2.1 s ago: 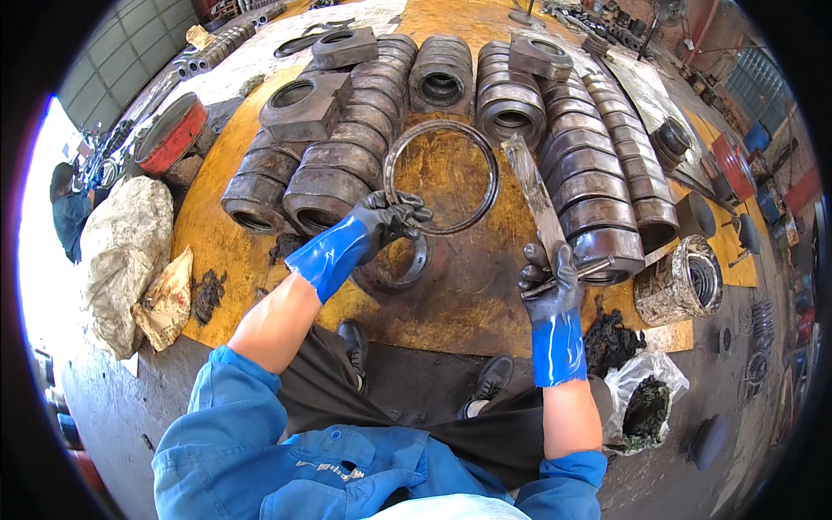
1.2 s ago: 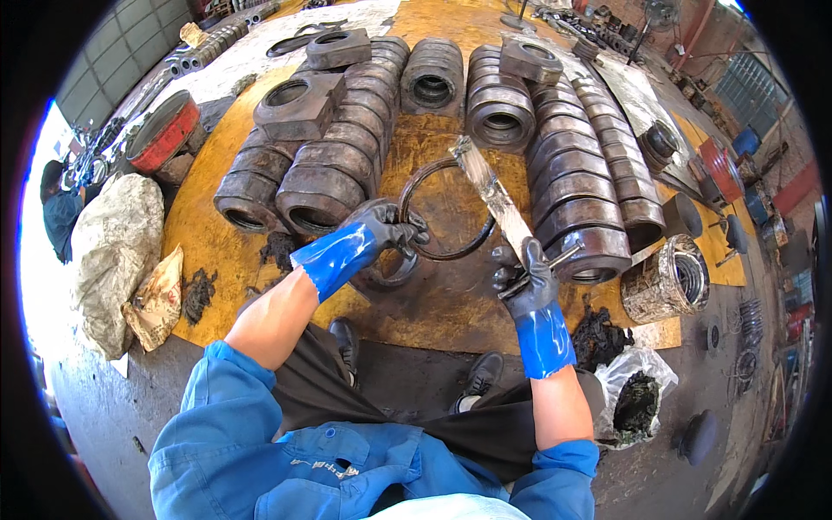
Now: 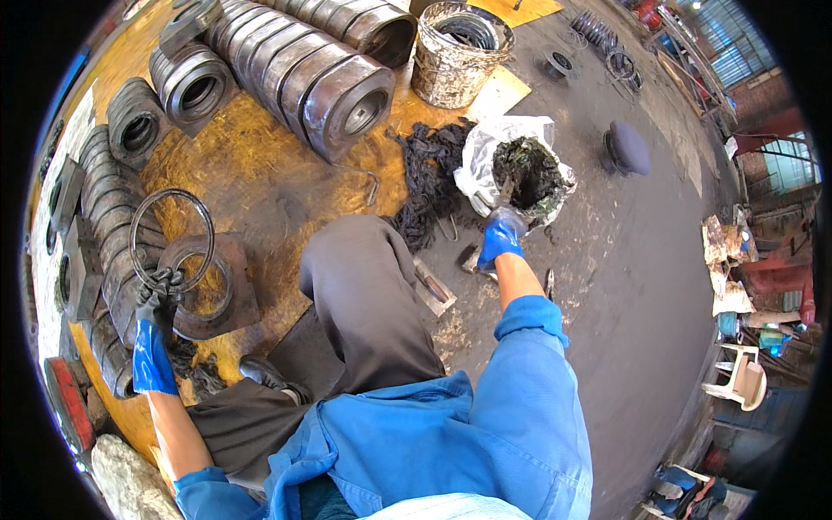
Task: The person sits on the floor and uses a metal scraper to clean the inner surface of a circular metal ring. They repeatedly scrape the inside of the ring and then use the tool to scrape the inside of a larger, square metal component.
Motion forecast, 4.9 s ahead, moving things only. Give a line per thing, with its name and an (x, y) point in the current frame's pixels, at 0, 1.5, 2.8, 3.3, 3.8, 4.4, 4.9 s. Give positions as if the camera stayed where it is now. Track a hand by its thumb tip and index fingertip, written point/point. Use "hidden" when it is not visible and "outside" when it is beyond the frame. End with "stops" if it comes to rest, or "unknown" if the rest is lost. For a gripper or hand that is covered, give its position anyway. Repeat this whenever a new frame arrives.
thin dark metal ring: (173, 240) (173, 234) (185, 257) (141, 236) (164, 227) (166, 239) (142, 238)
flat metal scraper with long bolt: (506, 198) (525, 243) (152, 236) (188, 204) (168, 213) (176, 255) (196, 228)
left hand: (156, 291)/(159, 279) (160, 284)/(165, 272) (182, 296)/(179, 288) (148, 278)/(148, 270) (172, 283)/(169, 269) (156, 276)/(162, 275) (133, 277)/(145, 276)
right hand: (484, 256)/(491, 242) (532, 269)/(521, 263) (182, 230)/(187, 243) (225, 186)/(222, 203) (203, 206)/(201, 214) (200, 271)/(181, 248) (220, 242)/(221, 239)

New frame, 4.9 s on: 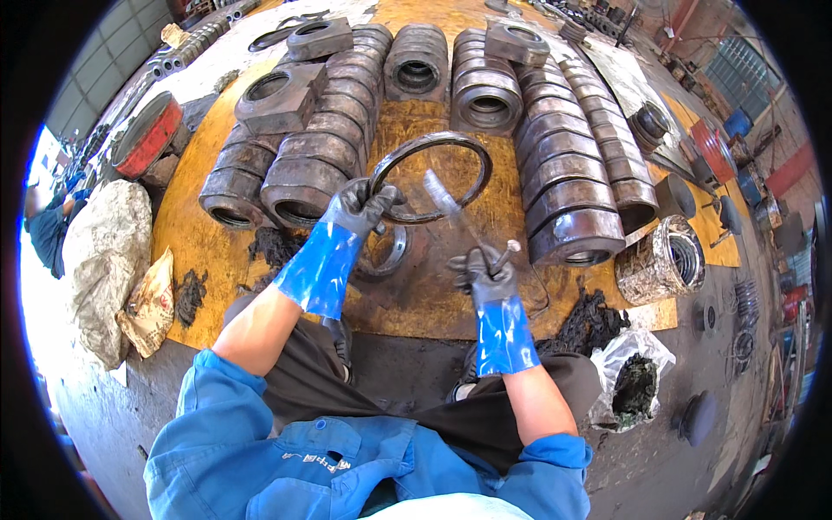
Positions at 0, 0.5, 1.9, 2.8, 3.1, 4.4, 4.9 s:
thin dark metal ring: (432, 178) (430, 163) (439, 205) (420, 205) (414, 211) (403, 215) (402, 171)
flat metal scraper with long bolt: (462, 221) (481, 206) (481, 203) (487, 205) (452, 213) (472, 231) (476, 226)
left hand: (392, 189)/(396, 199) (391, 182)/(397, 188) (405, 214)/(402, 218) (388, 211)/(381, 204) (381, 217)/(375, 211) (377, 212)/(372, 220) (370, 184)/(373, 193)
right hand: (471, 253)/(468, 248) (501, 242)/(490, 237) (498, 232)/(493, 223) (505, 241)/(495, 236) (461, 256)/(459, 240) (494, 275)/(498, 246) (497, 256)/(491, 255)

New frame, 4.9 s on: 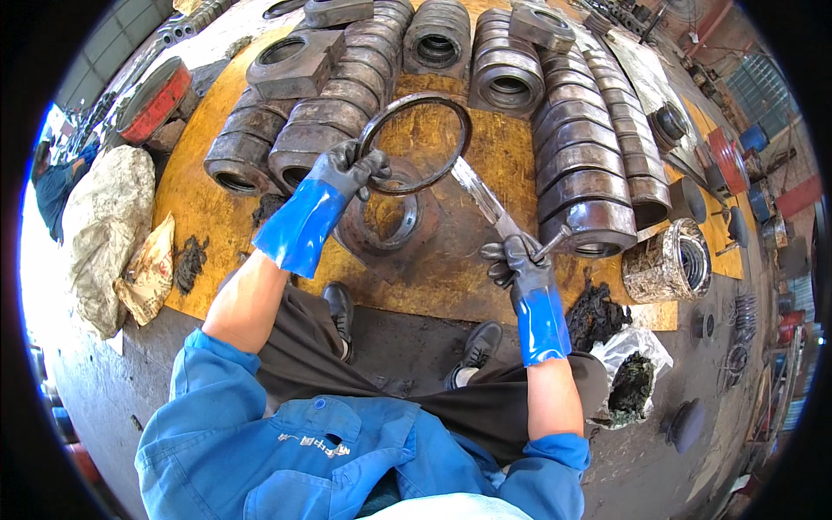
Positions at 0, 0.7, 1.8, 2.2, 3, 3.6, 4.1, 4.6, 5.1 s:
thin dark metal ring: (415, 143) (412, 103) (422, 140) (406, 107) (411, 152) (378, 77) (377, 76) (425, 132) (438, 158)
flat metal scraper with long bolt: (487, 204) (447, 206) (502, 180) (438, 209) (481, 184) (468, 182) (459, 184) (509, 169) (486, 179)
left hand: (380, 155)/(383, 163) (382, 144)/(387, 140) (391, 166)/(395, 167) (379, 152)/(383, 145) (381, 177)/(382, 176) (360, 127)/(365, 114) (356, 128)/(369, 117) (381, 173)/(392, 163) (394, 180)/(403, 174)
right hand: (508, 237)/(501, 235) (473, 243)/(468, 240) (514, 214)/(506, 205) (465, 242)/(454, 237) (493, 223)/(506, 197) (509, 230)/(493, 224) (501, 228)/(485, 218) (551, 221)/(537, 211) (539, 229)/(514, 220)

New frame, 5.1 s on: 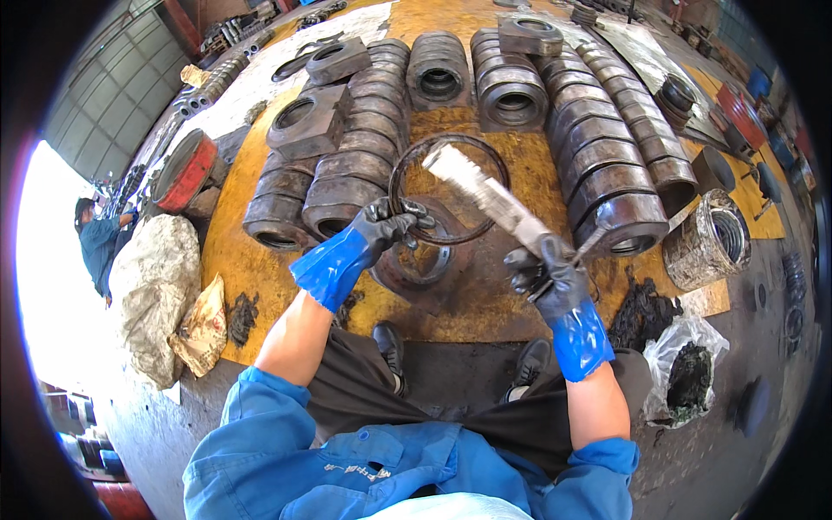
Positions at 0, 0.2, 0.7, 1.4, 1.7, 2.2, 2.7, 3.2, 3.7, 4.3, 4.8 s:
thin dark metal ring: (449, 190) (439, 172) (456, 228) (324, 128) (319, 135) (325, 159) (335, 161) (397, 189) (430, 219) (462, 226) (621, 203)
flat metal scraper with long bolt: (491, 200) (548, 188) (464, 220) (540, 171) (454, 181) (418, 196) (425, 207) (471, 224) (517, 230) (531, 249) (654, 227)
left hand: (411, 217)/(420, 211) (407, 203)/(415, 198) (423, 236)/(427, 230) (348, 170)/(355, 156) (348, 173)/(360, 161) (375, 176)/(406, 171) (366, 191)/(390, 178) (377, 200)/(384, 193) (389, 211)/(388, 203) (435, 219)/(434, 216) (449, 218)/(448, 203)
right hand: (550, 237)/(527, 233) (583, 232)/(563, 224) (503, 247)/(487, 249) (590, 232)/(561, 223) (528, 236)/(490, 227) (485, 243)/(455, 238) (491, 250)/(455, 250) (536, 254)/(498, 262) (576, 260)/(543, 271) (558, 265)/(533, 260) (673, 263)/(657, 256)

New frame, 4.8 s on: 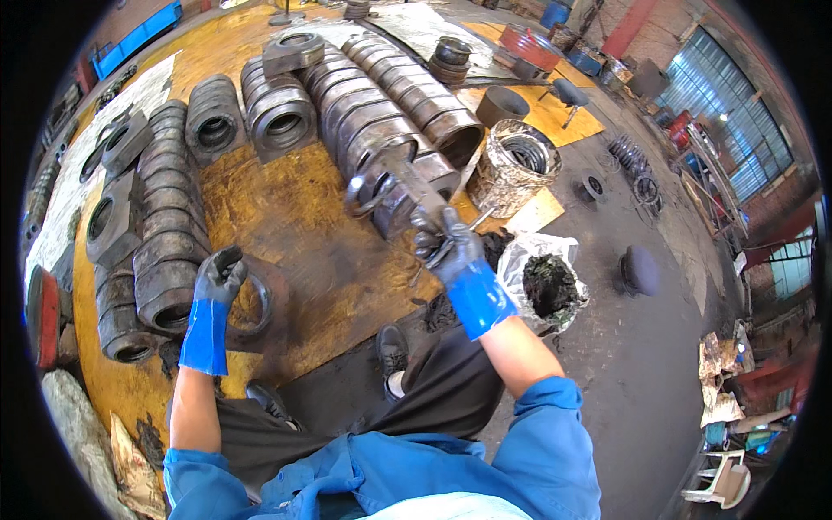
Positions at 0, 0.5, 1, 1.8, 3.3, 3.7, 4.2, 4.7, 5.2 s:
thin dark metal ring: (381, 179) (533, 146) (521, 152) (521, 152) hidden hidden hidden hidden hidden
flat metal scraper with long bolt: (417, 186) (557, 136) (539, 159) (554, 312) (544, 354) (584, 312) (300, 302) (277, 328) (270, 271)
left hand: (241, 266)/(236, 252) (228, 270)/(227, 261) (226, 280)/(225, 270) (226, 289)/(229, 279) (191, 288)/(194, 278) unknown
right hand: (451, 208)/(433, 209) (572, 148)/(559, 146) (549, 164)/(538, 161) (562, 332)/(552, 329) (547, 371)/(540, 364) (588, 312)/(585, 302) (323, 309)/(320, 309) (295, 329)/(299, 332) (293, 265)/(290, 261)

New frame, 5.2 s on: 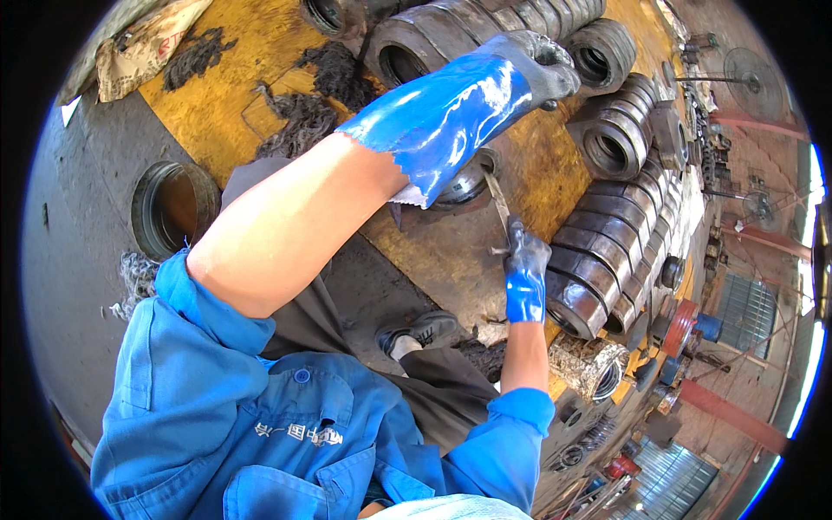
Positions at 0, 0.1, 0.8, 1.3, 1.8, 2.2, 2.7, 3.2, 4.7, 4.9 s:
flat metal scraper with long bolt: (499, 204) (507, 209) (418, 242) (411, 245) (423, 256) (532, 298) (540, 356) (478, 347) (457, 344) (452, 360)
left hand: (505, 79)/(514, 70) (506, 66)/(513, 57) (517, 47)/(520, 37) (532, 39)/(535, 30) (540, 57)/(543, 45) (526, 72)/(532, 59) (531, 94)/(534, 85) (526, 92)/(520, 84) (492, 128)/(495, 122) (495, 138)/(508, 138)
right hand: (515, 236)/(516, 229) (514, 252)/(519, 241) (434, 292)/(433, 281) (436, 272)/(427, 254) (436, 277)/(434, 258) (527, 305)/(523, 303) (537, 379)/(530, 373) (464, 361)/(461, 354) (434, 370)/(445, 362) (434, 382)/(440, 375)

